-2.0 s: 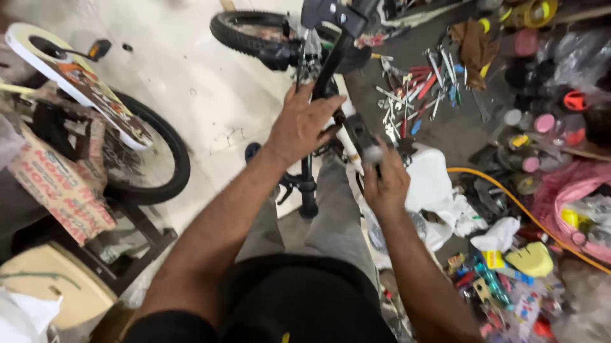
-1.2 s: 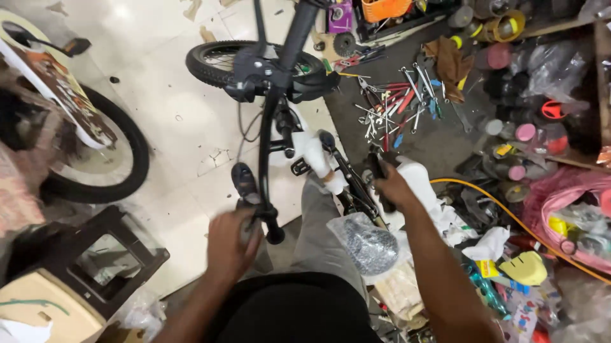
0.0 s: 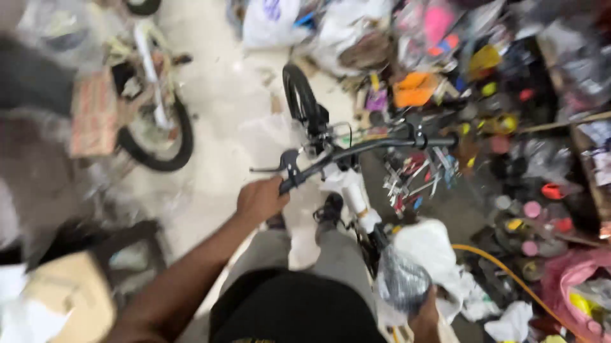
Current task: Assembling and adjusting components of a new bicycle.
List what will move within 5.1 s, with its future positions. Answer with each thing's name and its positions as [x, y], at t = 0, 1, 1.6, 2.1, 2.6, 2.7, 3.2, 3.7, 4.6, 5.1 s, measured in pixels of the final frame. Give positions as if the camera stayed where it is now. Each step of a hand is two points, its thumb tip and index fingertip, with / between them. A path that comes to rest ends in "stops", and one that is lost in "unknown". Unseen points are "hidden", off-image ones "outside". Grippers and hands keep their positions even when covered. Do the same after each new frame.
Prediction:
small white bicycle with black handlebar: [354, 195] [283, 187] [247, 144] [246, 148] [257, 161] [253, 160] [220, 155] [236, 142] [159, 17] outside
left hand: [284, 196]/[274, 191] [200, 203]/[191, 202] [160, 139]/[149, 135] [157, 144]/[148, 141] [166, 169]/[159, 164] [164, 169]/[157, 164] [155, 172]/[143, 169] [172, 212]/[172, 209] outside outside
right hand: [427, 288]/[412, 276] [372, 253]/[366, 259] [348, 207]/[341, 218] [349, 214]/[346, 223] [348, 225]/[365, 231] [332, 204]/[346, 198] [199, 132]/[199, 107] [229, 103]/[237, 87] outside [296, 84]/[312, 94]

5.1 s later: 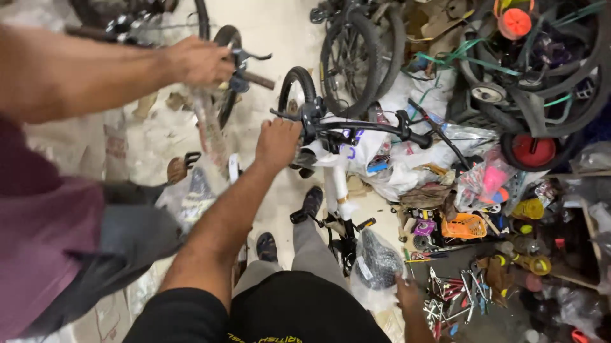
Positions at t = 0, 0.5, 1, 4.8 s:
small white bicycle with black handlebar: [339, 186] [348, 145] [330, 69] outside
left hand: [295, 140]/[295, 130] [308, 74]/[305, 62] outside outside
right hand: [396, 270]/[404, 272] [388, 230]/[378, 230] [404, 167]/[397, 170] unknown

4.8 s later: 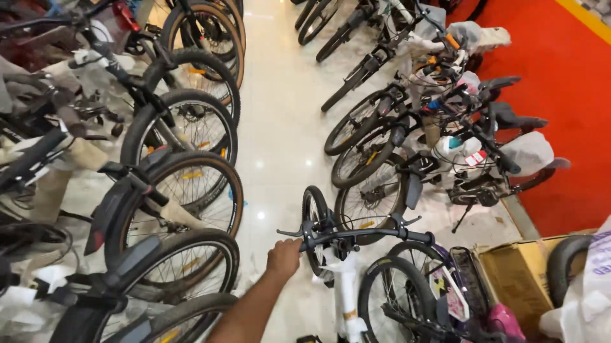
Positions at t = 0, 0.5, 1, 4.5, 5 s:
small white bicycle with black handlebar: [347, 291] [347, 248] [332, 199] [312, 142] [316, 146]
left hand: [298, 253]/[298, 244] [304, 214]/[304, 206] [298, 180]/[299, 171] unknown

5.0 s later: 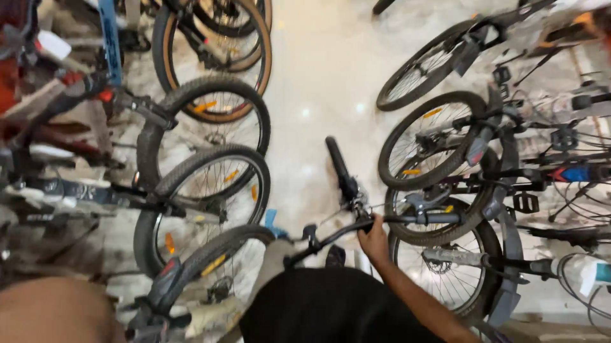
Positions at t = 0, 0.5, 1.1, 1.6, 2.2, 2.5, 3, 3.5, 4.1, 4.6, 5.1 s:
small white bicycle with black handlebar: [363, 252] [349, 190] [342, 76] outside outside outside outside outside outside outside outside
right hand: [359, 231]/[371, 215] [362, 175]/[371, 162] [358, 67]/[367, 57] outside outside outside outside outside outside outside outside

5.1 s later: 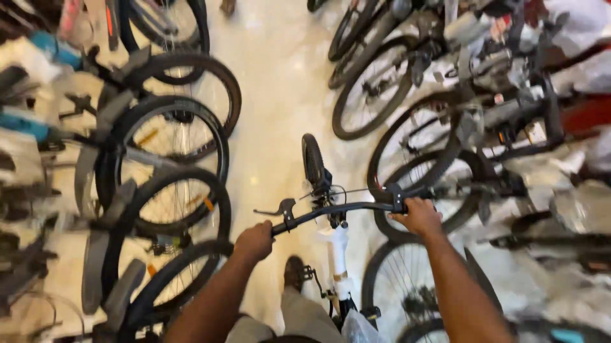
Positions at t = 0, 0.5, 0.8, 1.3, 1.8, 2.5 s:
small white bicycle with black handlebar: [338, 255] [319, 145] [309, 92] [297, 42] stops
left hand: [272, 234]/[266, 225] [263, 123]/[263, 126] [259, 67]/[259, 70] [256, 26]/[255, 28] [259, 25]/[257, 26] [261, 24]/[260, 23]
right hand: [389, 216]/[405, 206] [376, 124]/[390, 120] [371, 81]/[385, 80] [357, 20]/[369, 12] [361, 20]/[371, 13] [363, 21]/[374, 14]

